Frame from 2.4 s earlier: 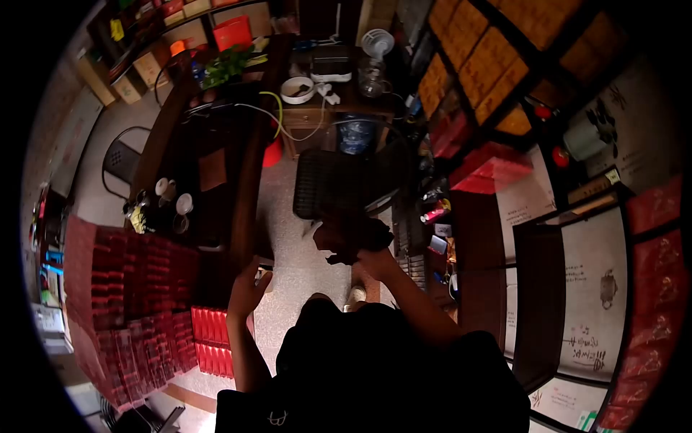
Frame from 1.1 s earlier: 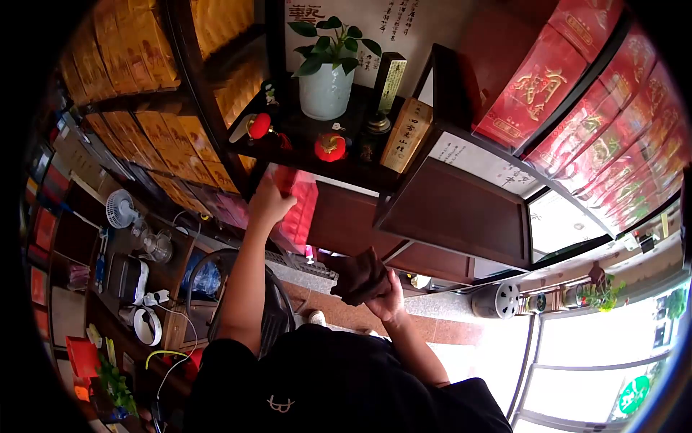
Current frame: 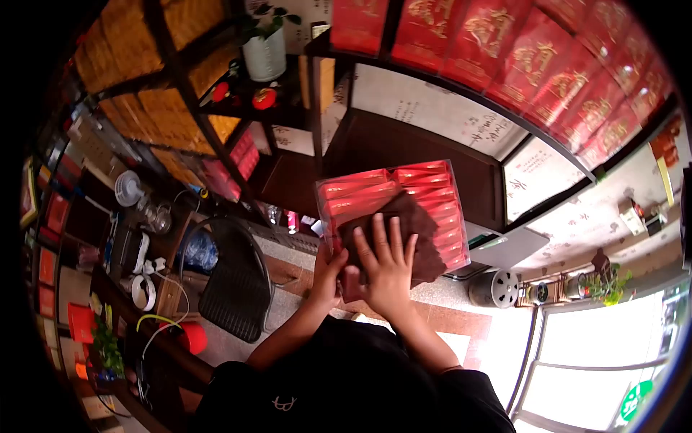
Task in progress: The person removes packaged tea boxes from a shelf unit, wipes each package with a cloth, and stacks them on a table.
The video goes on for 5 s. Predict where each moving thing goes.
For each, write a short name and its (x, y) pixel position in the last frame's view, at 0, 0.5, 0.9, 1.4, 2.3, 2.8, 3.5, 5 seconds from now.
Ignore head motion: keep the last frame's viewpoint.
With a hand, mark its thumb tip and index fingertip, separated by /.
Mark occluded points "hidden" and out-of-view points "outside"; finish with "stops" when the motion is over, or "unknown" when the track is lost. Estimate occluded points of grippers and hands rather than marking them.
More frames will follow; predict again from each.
dark brown cloth: (398, 240) (453, 200) (407, 194) (451, 214) (401, 245) (467, 251) (454, 253) (496, 242)
clear box of red tea packets: (391, 222) (408, 209) (418, 208) (399, 209) (430, 211) (412, 214) (425, 257) (420, 240)
left hand: (343, 250)/(340, 234) (368, 226)/(367, 214) (341, 211)/(360, 207) (348, 213)/(369, 216) (367, 212)/(399, 224) (362, 230)/(365, 215) (373, 288)/(380, 252) (354, 261)/(357, 215)
right hand: (350, 266)/(361, 228) (441, 189)/(457, 171) (357, 212)/(354, 182) (405, 212)/(425, 186) (358, 282)/(365, 256) (480, 243)/(482, 233) (416, 257)/(425, 239) (494, 221)/(517, 198)

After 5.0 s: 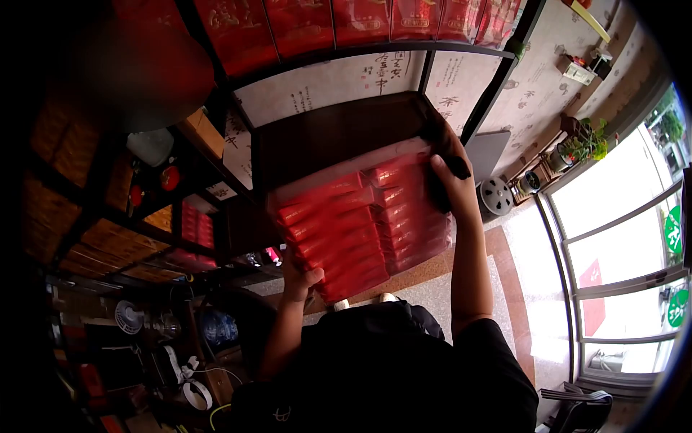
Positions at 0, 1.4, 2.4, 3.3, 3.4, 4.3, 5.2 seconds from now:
dark brown cloth: (446, 173) (417, 225) (321, 208) (325, 240) (344, 230) (380, 180) (403, 184)
clear box of red tea packets: (362, 222) (383, 179) (344, 198) (337, 198) (339, 203) (340, 227) (335, 223)
left hand: (322, 272)/(303, 227) (383, 298)/(371, 216) (301, 250)/(304, 229) (279, 244)/(292, 226) (276, 243)/(289, 227) (299, 259)/(282, 237) (277, 286)/(263, 246)
right hand: (430, 156)/(443, 119) (423, 222)/(425, 207) (308, 240)/(293, 205) (335, 281)/(313, 246) (349, 262)/(330, 227) (371, 188)/(392, 145) (403, 186)/(413, 161)

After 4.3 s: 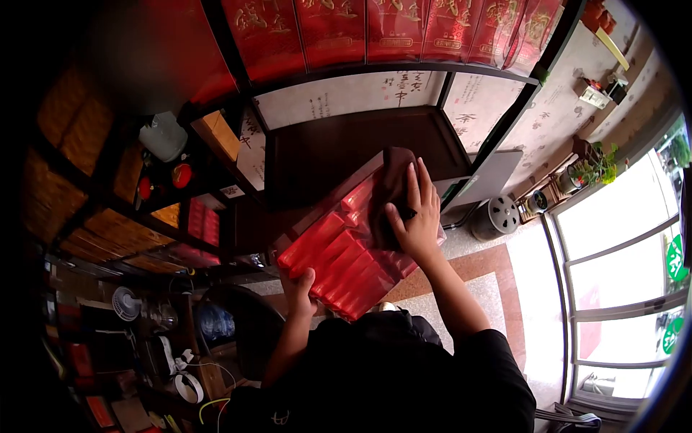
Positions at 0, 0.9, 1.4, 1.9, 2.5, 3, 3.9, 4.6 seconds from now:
dark brown cloth: (396, 197) (419, 204) (370, 237) (433, 211) (390, 264) (432, 209) (334, 245) (350, 219)
clear box of red tea packets: (351, 240) (346, 236) (354, 222) (343, 218) (355, 198) (362, 219) (370, 224) (322, 266)
left hand: (308, 269)/(292, 245) (284, 294)/(272, 253) (284, 283)/(289, 248) (277, 274)/(289, 246) (299, 253)/(297, 230) (304, 267)/(316, 243) (304, 285)/(285, 245) (325, 312)/(284, 289)
right hand: (386, 204)/(411, 163) (419, 207)/(431, 182) (340, 270)/(350, 234) (430, 215)/(453, 191) (387, 267)/(386, 254) (406, 219)/(428, 196) (310, 278)/(306, 248) (351, 234)/(345, 201)

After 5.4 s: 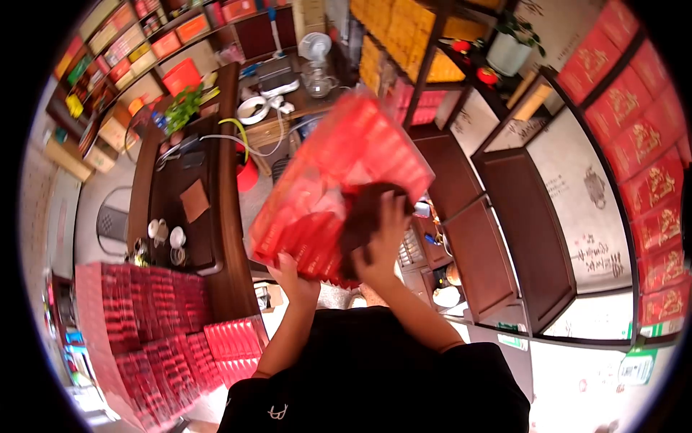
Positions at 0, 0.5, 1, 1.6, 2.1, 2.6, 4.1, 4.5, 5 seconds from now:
dark brown cloth: (368, 222) (301, 256) (267, 320) (249, 329) (293, 300) (452, 244) (610, 340) (608, 355) (615, 345)
clear box of red tea packets: (337, 186) (241, 282) (233, 355) (234, 358) (234, 358) hidden hidden hidden hidden
left hand: (278, 255)/(273, 228) (215, 346)/(220, 323) (219, 392)/(219, 380) (234, 383)/(234, 393) (281, 304)/(273, 304) (439, 230)/(441, 217) (657, 324)/(664, 310) (630, 373)/(661, 314) unknown
right hand: (348, 246)/(369, 212) (308, 260)/(307, 228) (256, 315)/(255, 310) (253, 324)/(250, 318) (315, 306)/(301, 284) (482, 242)/(479, 218) (623, 334)/(634, 327) (621, 338)/(630, 330) (632, 334)/(638, 328)

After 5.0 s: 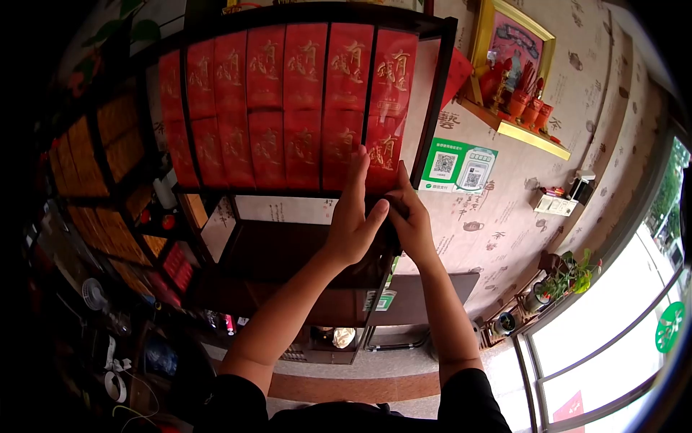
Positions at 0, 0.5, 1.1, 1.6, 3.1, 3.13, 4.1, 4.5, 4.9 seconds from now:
dark brown cloth: (385, 229) (385, 233) (387, 272) (400, 306) (329, 277) (333, 277) (287, 336) (324, 308) (288, 321)
clear box of red tea packets: (390, 110) (397, 110) (380, 136) (288, 252) (301, 320) (301, 318) (299, 300) (291, 300) (301, 299)
left hand: (390, 205)/(366, 152) (373, 189)/(359, 151) (380, 226)/(327, 176) (279, 342)/(253, 296) (287, 347)/(289, 326) (288, 347)/(290, 326) (268, 340)/(273, 323) (262, 328)/(280, 320) (251, 331)/(277, 320)
right hand: (385, 208)/(383, 198) (394, 208)/(392, 188) (406, 237)/(400, 227) (406, 278)/(411, 275) (282, 272)/(286, 250) (286, 269)/(293, 248) (269, 360)/(265, 333) (315, 323)/(323, 299) (264, 342)/(256, 321)

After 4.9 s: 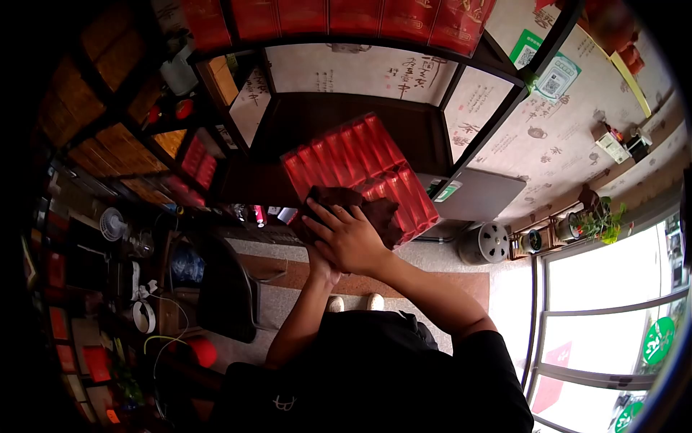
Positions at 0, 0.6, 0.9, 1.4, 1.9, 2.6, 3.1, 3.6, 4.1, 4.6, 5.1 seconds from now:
dark brown cloth: (351, 214) (324, 136) (386, 143) (364, 224) (384, 210) (401, 206) (424, 189) (422, 194) (378, 184) (405, 177) (442, 199)
clear box of red tea packets: (362, 184) (352, 194) (349, 195) (364, 183) (361, 178) (359, 181) (343, 199) (361, 220) (365, 232) (361, 233) (367, 225)
left hand: (299, 229)/(329, 212) (316, 219)/(335, 208) (318, 221)/(339, 207) (317, 231)/(341, 216) (316, 209)/(344, 198) (324, 215)/(350, 206) (316, 244)/(326, 223) (336, 284)/(318, 230) (341, 286)/(323, 242) (333, 289)/(315, 245) (328, 273)/(324, 222)
right hand: (319, 244)/(309, 217) (308, 147)/(306, 129) (372, 138)/(383, 117) (341, 263)/(339, 231) (373, 236)/(369, 222) (386, 242)/(375, 220) (446, 196)/(433, 171) (432, 162)/(416, 165) (373, 192)/(371, 178) (407, 178)/(405, 166) (436, 262)/(442, 159)

